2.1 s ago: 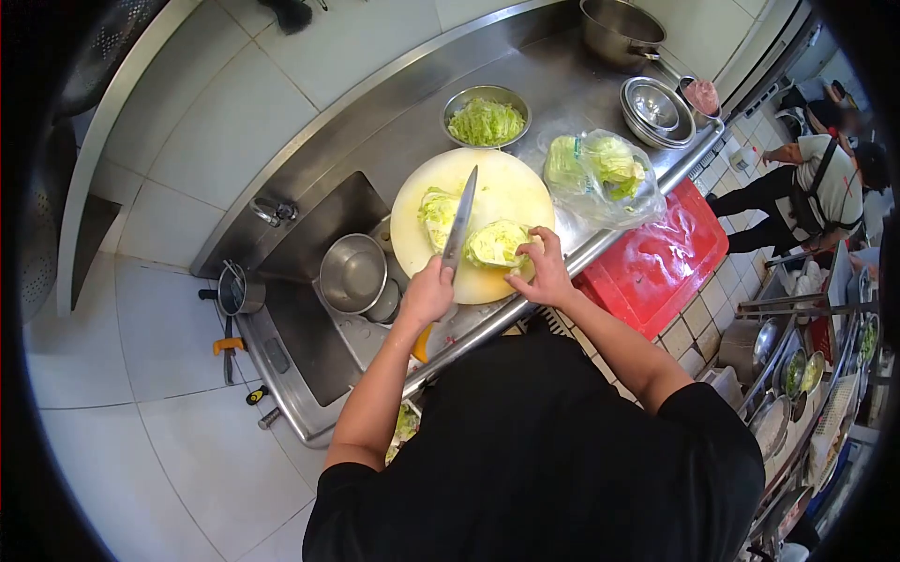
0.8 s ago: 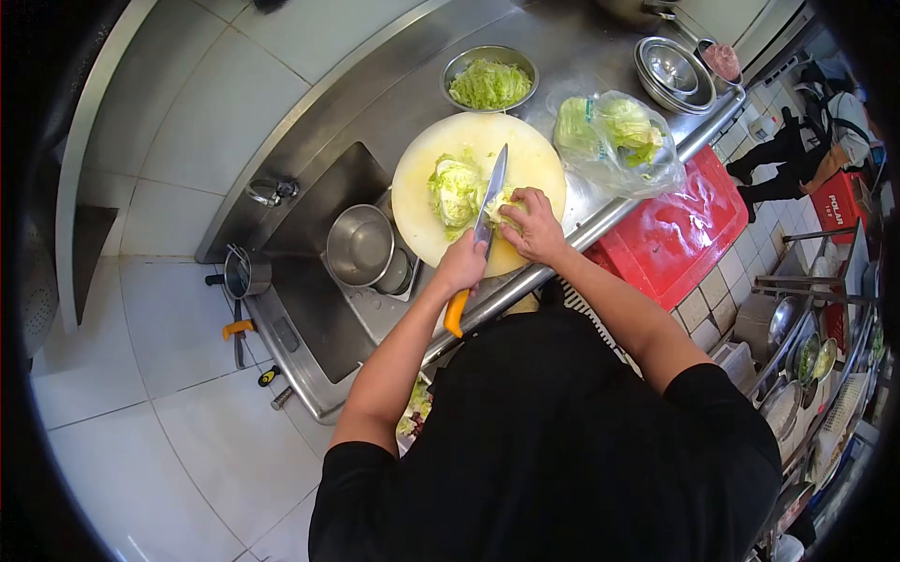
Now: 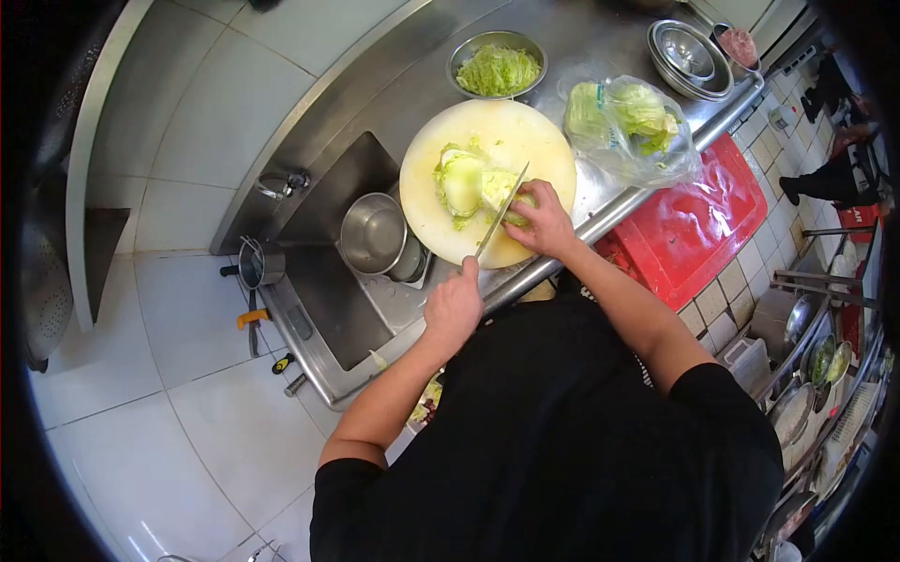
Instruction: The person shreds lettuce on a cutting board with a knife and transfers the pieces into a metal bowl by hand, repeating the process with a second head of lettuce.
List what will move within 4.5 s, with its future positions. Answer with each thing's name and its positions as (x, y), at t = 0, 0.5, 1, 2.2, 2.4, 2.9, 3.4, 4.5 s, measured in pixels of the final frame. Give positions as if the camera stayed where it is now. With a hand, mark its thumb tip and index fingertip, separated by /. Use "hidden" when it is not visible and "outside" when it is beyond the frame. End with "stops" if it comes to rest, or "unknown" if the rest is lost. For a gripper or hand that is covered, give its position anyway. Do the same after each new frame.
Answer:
chef's knife with orange handle: (484, 244) (499, 213) (425, 232) (469, 255) (473, 245) (456, 254) (413, 240) (446, 243)
left hand: (470, 286)/(467, 274) (491, 239)/(486, 231) (428, 250)/(424, 247) (472, 262)/(475, 265) (477, 252)/(481, 253) (460, 258)/(466, 259) (412, 251)/(420, 247) (449, 261)/(450, 267)
right hand: (512, 225)/(510, 205) (511, 224)/(515, 202) (497, 188)/(514, 181) (517, 174)/(522, 171) (518, 178)/(520, 173) (523, 178)/(517, 174) (535, 147)/(529, 152) (524, 202)/(537, 174)

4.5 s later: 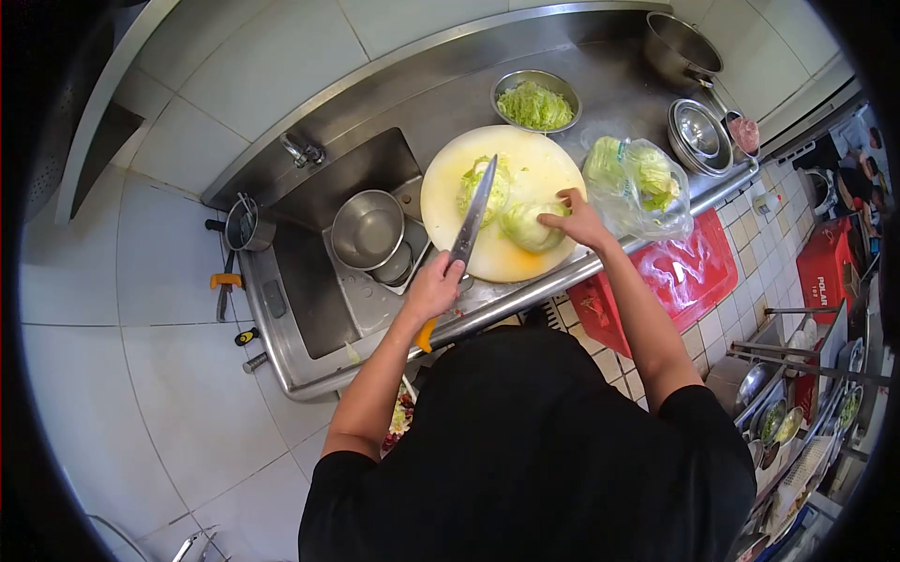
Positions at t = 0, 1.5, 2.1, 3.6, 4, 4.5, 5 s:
chef's knife with orange handle: (463, 246) (473, 267) (472, 260) (478, 262) (477, 257) (484, 260) (483, 250)
lettuce half: (533, 225) (508, 229) stops
left hand: (463, 263)/(460, 270) (468, 287)/(459, 281) (473, 281)/(463, 278) (470, 286)/(466, 276) (474, 276)/(465, 273) (480, 279)/(470, 275) (481, 274)/(471, 269)
right hand: (541, 225)/(553, 205) (504, 238)/(500, 229) (504, 238)/(501, 229) (508, 229)/(506, 221) stops

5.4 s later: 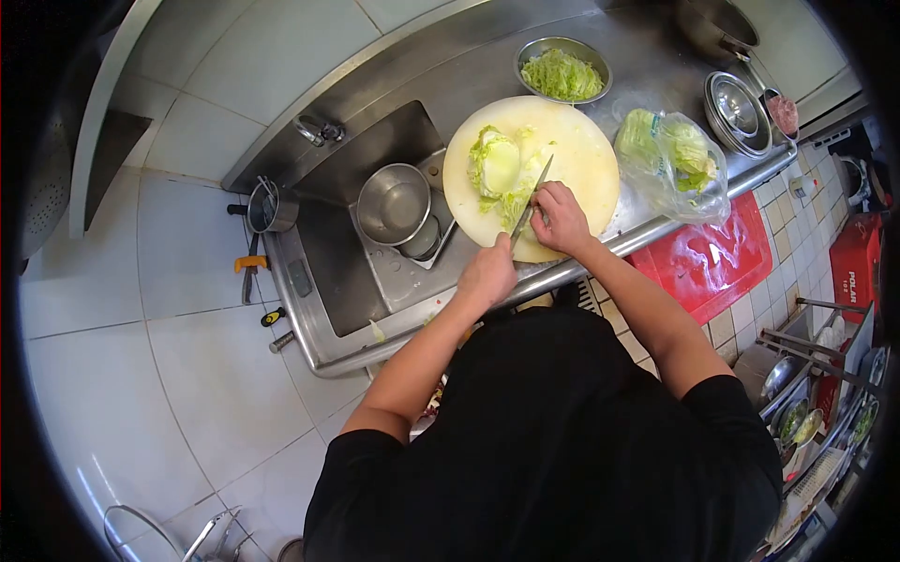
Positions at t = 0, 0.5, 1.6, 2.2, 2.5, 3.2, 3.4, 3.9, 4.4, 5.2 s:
left hand: (512, 256)/(502, 251) (510, 258)/(503, 252) (510, 265)/(506, 255) (520, 253)/(512, 245) (512, 270)/(502, 261) (515, 252)/(504, 246) (500, 270)/(493, 265) (519, 258)/(510, 252) (499, 276)/(493, 269) (515, 254)/(504, 248)
right hand: (540, 212)/(538, 204) (541, 209)/(539, 202) (543, 210)/(543, 203) (545, 211)/(546, 205) (548, 211)/(550, 205) (548, 215)/(548, 206) (550, 213)/(551, 206) (550, 213)/(550, 206) (552, 223)/(553, 210) (554, 222)/(557, 211)

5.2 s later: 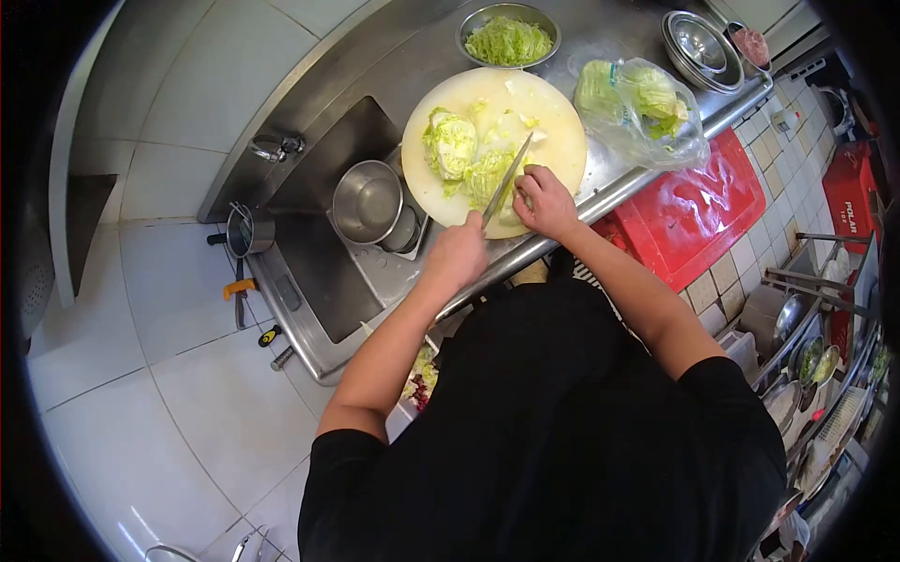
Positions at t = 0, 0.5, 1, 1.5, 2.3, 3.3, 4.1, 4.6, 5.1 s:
chef's knife with orange handle: (489, 211) (490, 229) (500, 222) (505, 213) (496, 222) (466, 207) (468, 221) (468, 216) (493, 215)
lettuce half: (499, 181) (502, 180) (502, 181) (503, 180) (502, 185) (474, 163) stops
lettuce half: (450, 145) (450, 145) (450, 145) (450, 145) (450, 145) (441, 126) stops
left hand: (484, 233)/(472, 229) (484, 255)/(476, 249) (491, 249)/(484, 243) (502, 235)/(494, 230) (491, 239)/(481, 237) (463, 225)/(455, 222) (462, 248)/(453, 242) (465, 238)/(455, 234) (488, 237)/(478, 234)
right hand: (520, 192)/(520, 181) (523, 194)/(522, 184) (522, 197)/(521, 187) (525, 196)/(525, 186) (549, 140)/(548, 134) (500, 186)/(502, 189) (497, 194)/(499, 194) (523, 156)/(523, 149) (530, 200)/(526, 186)

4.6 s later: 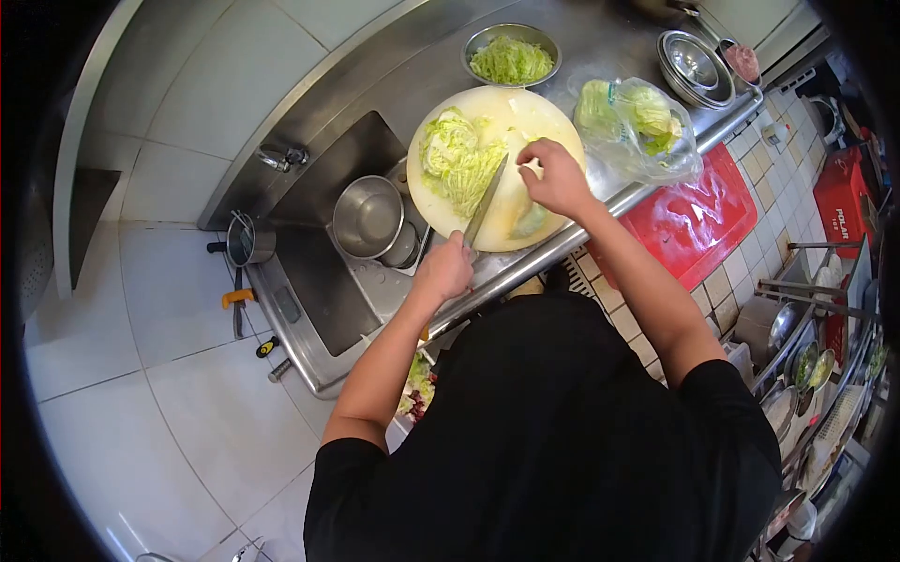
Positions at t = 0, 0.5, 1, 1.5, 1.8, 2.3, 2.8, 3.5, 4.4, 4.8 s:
chef's knife with orange handle: (472, 229) (497, 228) (501, 236) (499, 230) (491, 231) (490, 235) (500, 235) (489, 237) (504, 238) (505, 233)
lettuce half: (477, 178) (477, 178) (500, 191) (500, 191) (497, 188) stops
left hand: (469, 251)/(459, 247) (492, 249)/(482, 247) (494, 257)/(486, 252) (495, 247)/(486, 243) (485, 253)/(474, 248) (482, 259)/(471, 255) (496, 253)/(485, 250) (483, 263)/(475, 257) (495, 260)/(489, 252) (491, 257)/(488, 248)
right hand: (528, 171)/(527, 164) (532, 214)/(529, 201) (530, 210)/(528, 200) (531, 213)/(530, 206) (530, 212)/(526, 203) (528, 213)/(526, 203) (529, 212)/(529, 201) (535, 218)/(533, 207) stops

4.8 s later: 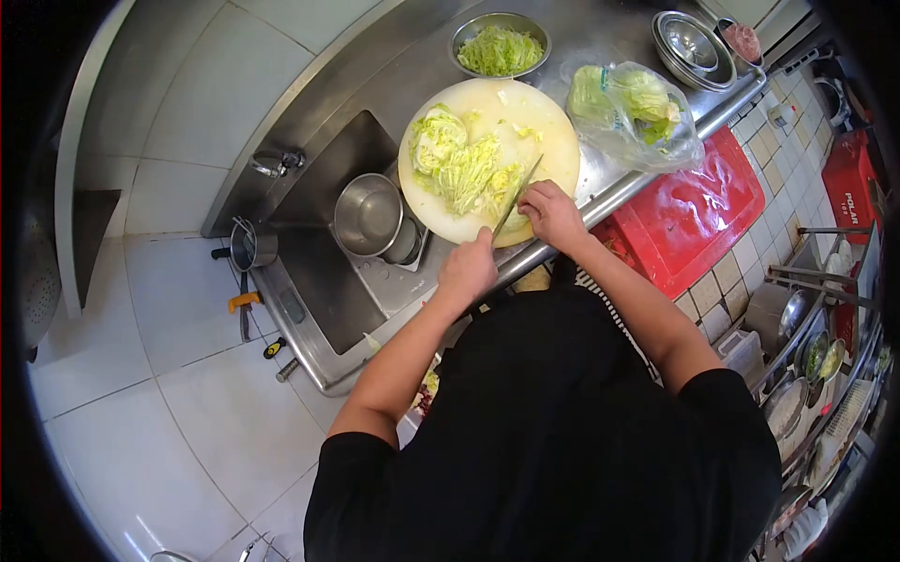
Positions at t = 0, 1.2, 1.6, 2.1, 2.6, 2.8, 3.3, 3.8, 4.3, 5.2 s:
chef's knife with orange handle: (498, 229) (499, 229) (493, 242) (503, 235) (508, 246) (517, 224) (432, 254) (437, 270) (477, 227) (490, 108)
lettuce half: (487, 178) (486, 180) (485, 180) (484, 180) (491, 182) (489, 182) (471, 177) (487, 173) (497, 165) (496, 42)
left hand: (484, 254)/(481, 245) (488, 252)/(481, 245) (485, 266)/(478, 260) (494, 257)/(488, 250) (501, 271)/(493, 266) (510, 241)/(500, 238) (440, 294)/(433, 291) (432, 308)/(428, 304) (475, 249)/(472, 244) (502, 117)/(502, 121)
right hand: (527, 206)/(527, 202) (527, 207)/(528, 202) (530, 211)/(531, 205) (533, 212)/(533, 208) (540, 218)/(538, 214) (549, 214)/(541, 208) (477, 214)/(506, 153) (473, 205)/(494, 150) (477, 170)/(493, 143) (484, 45)/(491, 29)

